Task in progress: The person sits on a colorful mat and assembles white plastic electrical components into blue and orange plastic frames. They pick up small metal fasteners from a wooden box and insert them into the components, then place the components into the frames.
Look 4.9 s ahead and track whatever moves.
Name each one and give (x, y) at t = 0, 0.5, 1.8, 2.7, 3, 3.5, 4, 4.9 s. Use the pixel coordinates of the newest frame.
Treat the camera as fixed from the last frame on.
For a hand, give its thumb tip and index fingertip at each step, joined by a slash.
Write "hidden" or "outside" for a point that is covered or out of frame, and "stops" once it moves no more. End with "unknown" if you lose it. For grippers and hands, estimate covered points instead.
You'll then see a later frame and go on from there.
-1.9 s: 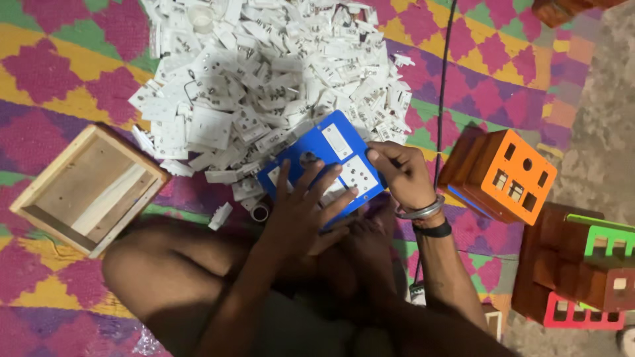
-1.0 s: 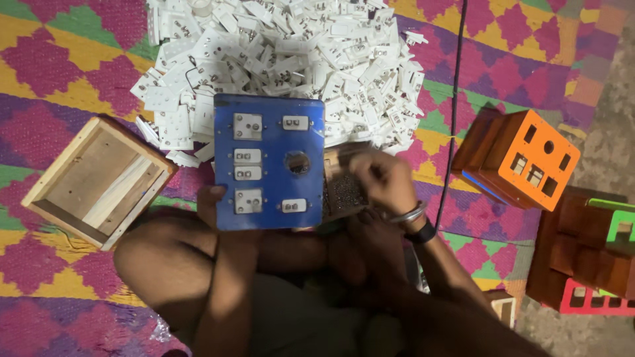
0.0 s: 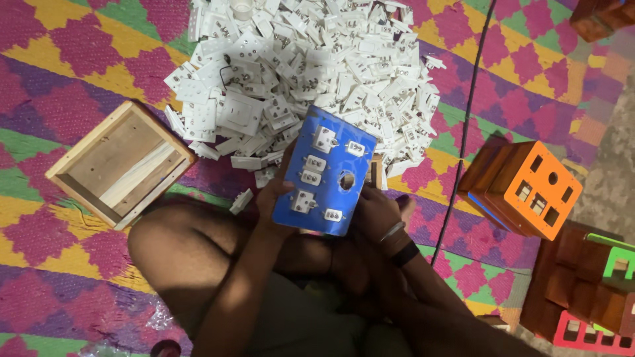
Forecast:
blue switchboard plate: (325, 173) (326, 174) (325, 171) (335, 182) (336, 182) (333, 183) (334, 184) (336, 187)
left hand: (287, 189)/(302, 140) (291, 184)/(306, 142) (290, 184)/(304, 134) (311, 186)/(334, 169) (308, 192)/(324, 151) (305, 191)/(323, 149) (308, 191)/(325, 151) (308, 192)/(334, 172)
right hand: (350, 212)/(349, 195) (351, 211)/(347, 196) (353, 208)/(350, 189) (363, 154)/(380, 146) (362, 155)/(379, 148) (360, 158)/(367, 161) (356, 161)/(372, 160) (358, 164)/(381, 165)

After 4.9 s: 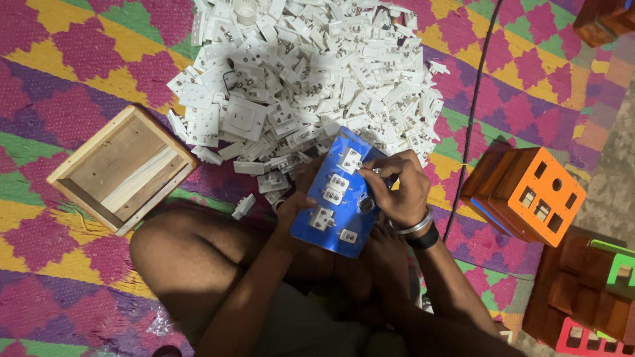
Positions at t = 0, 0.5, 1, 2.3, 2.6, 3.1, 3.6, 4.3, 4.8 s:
blue switchboard plate: (339, 192) (339, 194) (339, 194) (322, 175) (306, 165) (320, 172) (341, 188) (351, 199) (350, 200)
left hand: (311, 198)/(337, 177) (310, 200)/(331, 161) (310, 200)/(337, 185) (279, 185)/(302, 157) (262, 178)/(275, 138) (287, 184)/(296, 141) (315, 200)/(329, 151) (331, 212)/(349, 163) (336, 212)/(351, 162)
right hand: (362, 170)/(385, 172) (365, 169)/(389, 170) (357, 178)/(386, 168) (390, 176)/(394, 170) (355, 215)/(350, 198) (357, 228)/(353, 208) (389, 187)/(391, 179) (368, 170)/(367, 166) (366, 173)/(369, 164)

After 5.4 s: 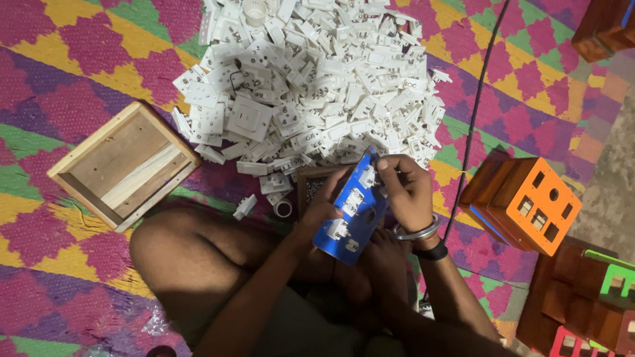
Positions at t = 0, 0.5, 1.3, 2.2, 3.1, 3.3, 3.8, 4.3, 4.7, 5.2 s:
blue switchboard plate: (352, 206) (350, 212) (353, 213) (352, 214) (351, 215) (353, 215) (356, 217) (358, 217) (359, 212) (353, 170)
left hand: (340, 213)/(353, 169) (337, 215)/(355, 171) (340, 219)/(359, 178) (342, 216)/(358, 175) (345, 219)/(362, 176) (345, 220)/(362, 179) (348, 222)/(366, 181) (351, 224)/(368, 180) (353, 228)/(370, 178) (313, 179)/(282, 137)
right hand: (381, 164)/(377, 166) (377, 187)/(370, 176) (378, 184)/(376, 178) (374, 181)/(373, 178) (377, 174)/(377, 174) (379, 174)/(382, 173) (383, 177)/(393, 176) (383, 182)/(393, 178) (407, 163)/(410, 169) (414, 194)/(410, 207)

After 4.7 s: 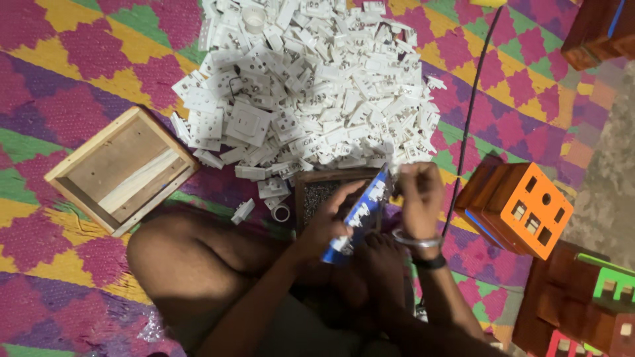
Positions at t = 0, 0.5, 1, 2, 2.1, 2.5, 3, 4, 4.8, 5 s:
blue switchboard plate: (357, 216) (352, 173) (150, 157) (121, 171) (118, 166) (358, 123) (553, 40) (531, 53) stops
wooden box with a pale stripe: (121, 171) (121, 171) (126, 173) (135, 177) (131, 169) (368, 137) (544, 46) (519, 58) stops
orange switchboard plate: (537, 210) (537, 210) (537, 210) (537, 210) (537, 210) (537, 210) (537, 210) (521, 208) (402, 213) (425, 212)
wooden box with plank bottom: (512, 205) (512, 205) (512, 205) (512, 205) (512, 205) (512, 205) (509, 204) (502, 201) (381, 202) (370, 218)
left hand: (350, 232)/(367, 182) (311, 184)/(281, 142) (77, 159)/(100, 150) (163, 205)/(121, 122) (160, 195)/(113, 112) (363, 180)/(414, 101) (401, 195)/(414, 139) (333, 246)/(339, 214) (372, 241)/(368, 204) (357, 218)/(356, 192)
right hand: (404, 168)/(406, 174) (411, 198)/(407, 211) (361, 204)/(354, 196) (335, 238)/(332, 223) (337, 240)/(337, 227) (394, 196)/(404, 161) (561, 68)/(540, 54) (497, 245)/(525, 179) (388, 274)/(435, 198) (419, 273)/(435, 198)

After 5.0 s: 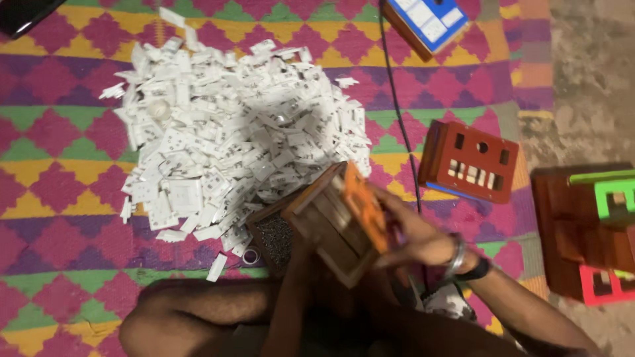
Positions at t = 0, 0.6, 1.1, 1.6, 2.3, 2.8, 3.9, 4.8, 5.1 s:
orange switchboard plate: (366, 207) (386, 200) (301, 229) (199, 187) (225, 182) (183, 180) (120, 193) (213, 186) (233, 180)
wooden box with plank bottom: (332, 228) (105, 259) stops
left hand: (315, 235)/(315, 209) (90, 290)/(91, 270) (254, 213)/(269, 197) (131, 215)/(153, 180) (179, 206)/(192, 187) (137, 222)/(156, 197) (97, 246)/(99, 210) (206, 216)/(206, 185) (220, 211)/(226, 188)
right hand: (382, 267)/(375, 189) (390, 207)/(370, 165) (322, 255)/(282, 215) (290, 146)/(290, 132) (326, 155)/(320, 150) (300, 179)/(294, 171) (225, 193)/(210, 172) (235, 219)/(241, 203) (241, 216)/(241, 205)

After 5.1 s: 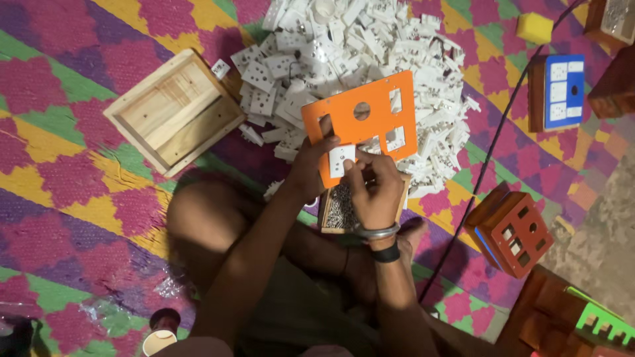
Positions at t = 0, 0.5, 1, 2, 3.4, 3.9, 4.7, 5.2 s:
orange switchboard plate: (359, 126) (367, 128) (369, 138) (381, 142) (380, 140) (382, 140) (370, 132) (425, 154)
white plastic socket: (341, 161) (343, 158) (348, 166) (357, 171) (354, 169) (351, 173) (350, 165) (407, 178)
left hand: (332, 145)/(343, 127) (336, 151)/(342, 122) (347, 154)/(351, 134) (363, 167)/(365, 142) (347, 154)/(359, 135) (350, 157)/(364, 136) (336, 150)/(354, 140) (388, 199)/(408, 181)
right hand: (351, 163)/(359, 153) (344, 206)/(353, 197) (355, 205)/(355, 197) (360, 189)/(362, 187) (370, 169)/(370, 163) (361, 162)/(362, 156) (395, 169)/(397, 173) (464, 162)/(455, 158)

